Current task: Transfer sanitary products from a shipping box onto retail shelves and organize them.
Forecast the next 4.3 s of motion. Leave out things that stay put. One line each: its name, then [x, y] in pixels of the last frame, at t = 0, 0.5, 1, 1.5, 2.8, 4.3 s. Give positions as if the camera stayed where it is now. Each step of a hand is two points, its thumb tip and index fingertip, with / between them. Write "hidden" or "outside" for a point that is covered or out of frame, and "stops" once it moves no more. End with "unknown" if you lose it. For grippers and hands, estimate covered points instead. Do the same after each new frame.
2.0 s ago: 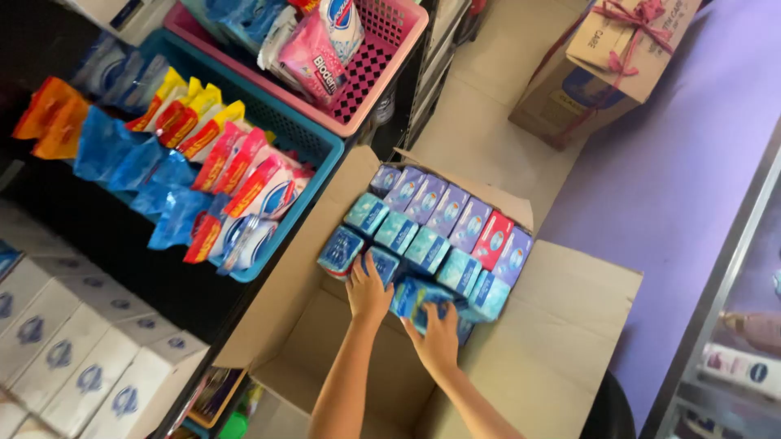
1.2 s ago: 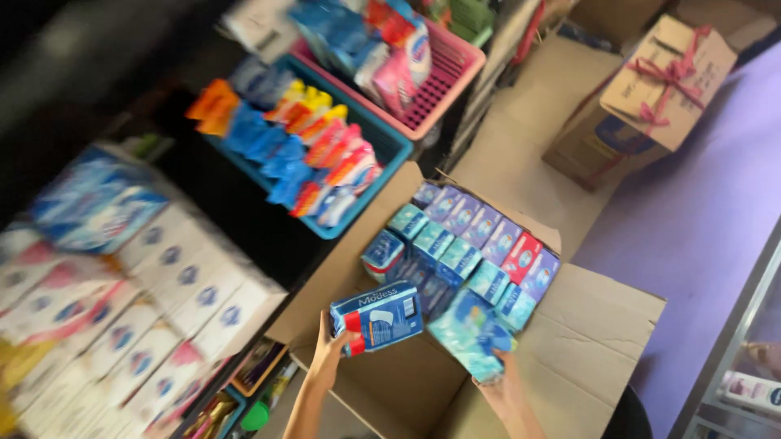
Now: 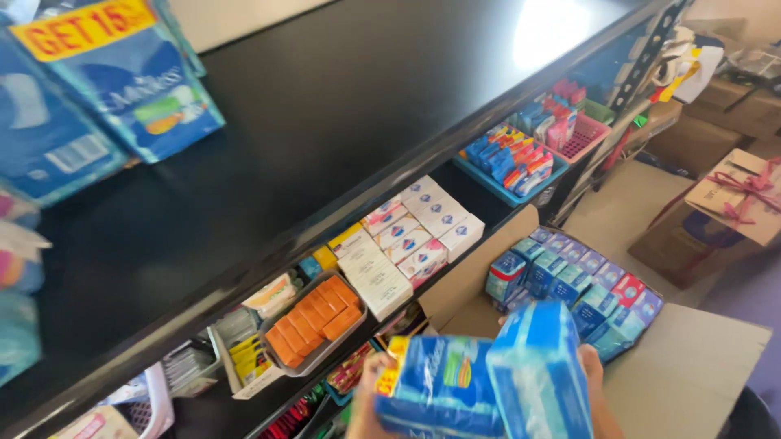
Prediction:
blue Modess pack with GET 15% label: [433, 385] [354, 396] outside [202, 189] [234, 160] [202, 130]
blue Modess pack with yellow savings strip: [539, 372] [480, 337] [353, 106] [312, 125] [309, 103] [309, 103]
blue Modess pack with thin yellow strip: [43, 128] [43, 128] [43, 128] [43, 128] outside outside
left hand: [381, 376]/[390, 364] [327, 430]/[293, 362] [35, 336]/outside [196, 162]/[113, 74] [2, 121]/outside outside
right hand: [569, 433]/[504, 390] [532, 300]/[497, 286] [430, 127]/[416, 12] [339, 107]/[267, 37] [202, 154]/[179, 70] [209, 40]/outside

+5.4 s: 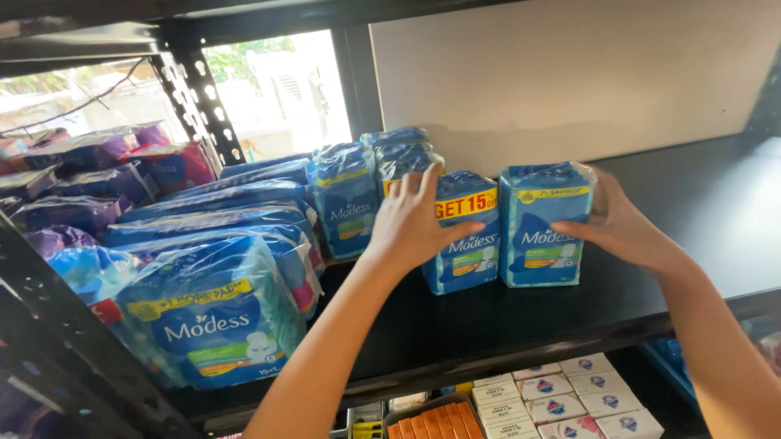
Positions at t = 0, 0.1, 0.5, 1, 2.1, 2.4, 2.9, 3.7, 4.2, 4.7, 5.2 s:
blue Modess pack with GET 15% label: [464, 234] [466, 233] [365, 233] [361, 243] hidden hidden hidden hidden hidden hidden [375, 209]
blue Modess pack with yellow savings strip: [544, 226] [548, 225] [453, 230] [426, 229] [457, 195] stops
left hand: [479, 228]/[434, 164] [478, 232]/[438, 167] [376, 237]/[365, 171] [349, 240]/[362, 190] outside outside outside outside outside outside outside
right hand: [558, 225]/[573, 173] [553, 252]/[549, 212] [461, 262]/[454, 217] [434, 251]/[451, 194] outside outside outside outside outside outside outside

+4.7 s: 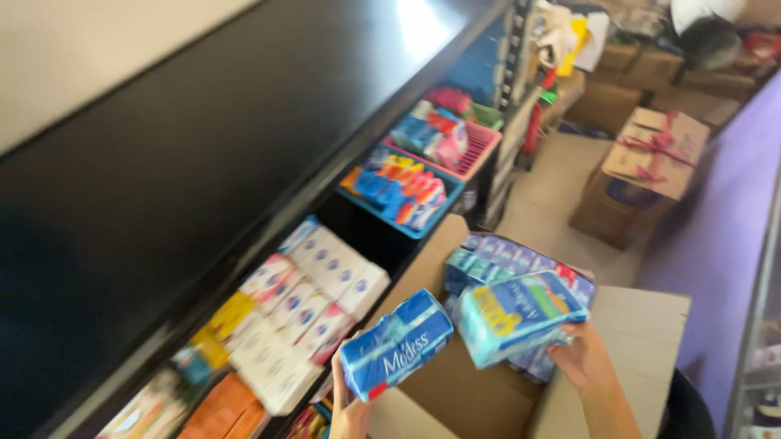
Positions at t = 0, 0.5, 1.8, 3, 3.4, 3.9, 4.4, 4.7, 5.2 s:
blue Modess pack with GET 15% label: [395, 345] [318, 436] outside outside outside outside outside outside outside
teal Modess 8+2 pack: [519, 317] [385, 312] [152, 327] [21, 236] outside outside outside outside outside
left hand: [378, 390]/[351, 340] outside/[276, 425] outside outside outside outside outside outside [39, 336]/outside
right hand: [565, 327]/[550, 294] [444, 336]/[429, 285] [254, 362]/[222, 289] [132, 273]/[125, 229] [72, 354]/[51, 226] [51, 327]/[3, 250] outside outside outside

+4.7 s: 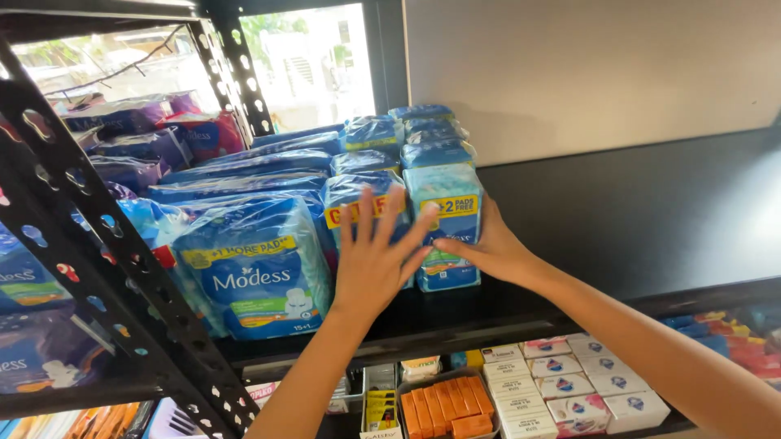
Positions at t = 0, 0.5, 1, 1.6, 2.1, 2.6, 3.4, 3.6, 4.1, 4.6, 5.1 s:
blue Modess pack with GET 15% label: [366, 226] [360, 233] [369, 221] [374, 226] [376, 191] stops
teal Modess 8+2 pack: [445, 228] [441, 228] [447, 222] [444, 228] [468, 237] stops
left hand: [429, 250]/[424, 203] [450, 272]/[436, 201] [439, 275]/[407, 202] [433, 281]/[401, 210] outside/[483, 407] outside outside outside outside outside outside/[542, 435]
right hand: [441, 246]/[457, 189] [445, 231]/[468, 175] [448, 225]/[482, 176] [445, 229]/[478, 189] [538, 377]/[571, 334] outside outside outside outside outside [691, 437]/[731, 399]

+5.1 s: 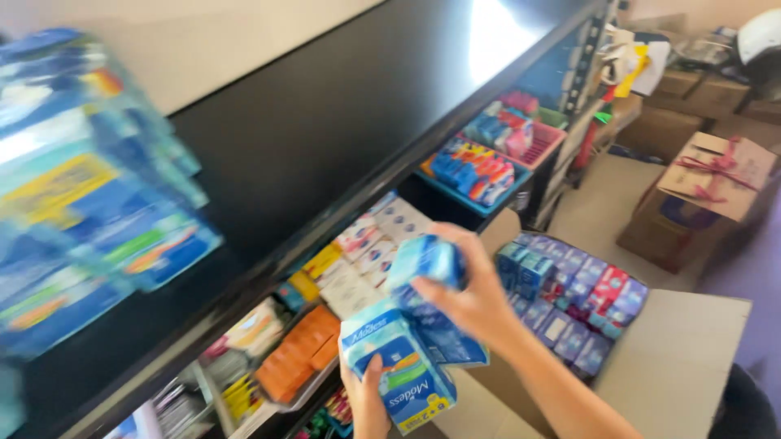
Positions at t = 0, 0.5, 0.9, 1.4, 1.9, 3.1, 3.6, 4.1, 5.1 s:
teal Modess 8+2 pack: [398, 368] [330, 416] outside outside outside [9, 298] [19, 306] stops
teal Modess 8+2 pack: [437, 299] [344, 343] [273, 195] [114, 252] [104, 251] [129, 235] [120, 242] [138, 241] hidden
left hand: [377, 355]/[358, 329] [311, 414]/[261, 381] outside outside [154, 289]/[73, 263] [90, 335]/outside [208, 335]/[162, 303] [239, 323]/[191, 283] [456, 335]/[459, 306]
right hand: [421, 273]/[438, 224] [364, 373]/[345, 282] [289, 225]/[312, 135] [114, 248]/[136, 157] [115, 244]/[141, 178] [152, 241]/[163, 198] [172, 105]/[165, 122] [144, 105]/[118, 123] [579, 265]/[565, 269]

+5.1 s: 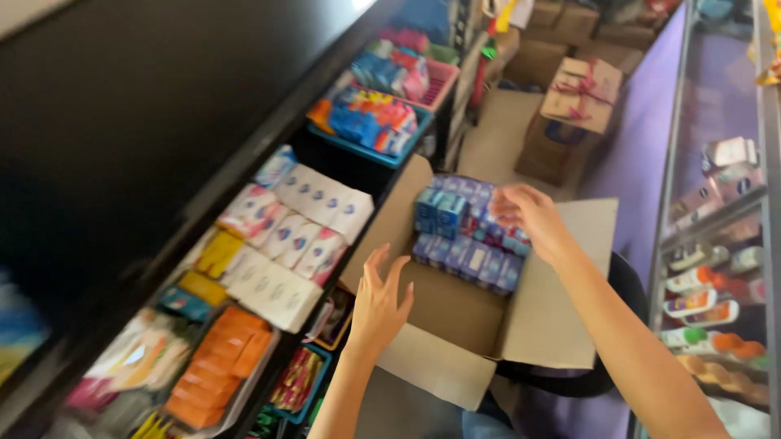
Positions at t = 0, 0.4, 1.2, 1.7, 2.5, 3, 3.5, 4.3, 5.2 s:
teal Modess 8+2 pack: [428, 209] [428, 209] [439, 193] [427, 249] [340, 339] outside hidden hidden outside
teal Modess 8+2 pack: [450, 215] [450, 215] [468, 211] [496, 242] [531, 169] [330, 118] hidden outside outside
left hand: [410, 286]/[406, 257] [440, 267]/[435, 247] [446, 208]/[435, 197] [438, 259]/[412, 258] [342, 384]/[296, 361] unknown
right hand: [508, 188]/[497, 196] [512, 241]/[505, 244] [471, 233]/[477, 218] [509, 251]/[518, 254] [568, 197]/[548, 185] [472, 175]/[494, 41] unknown

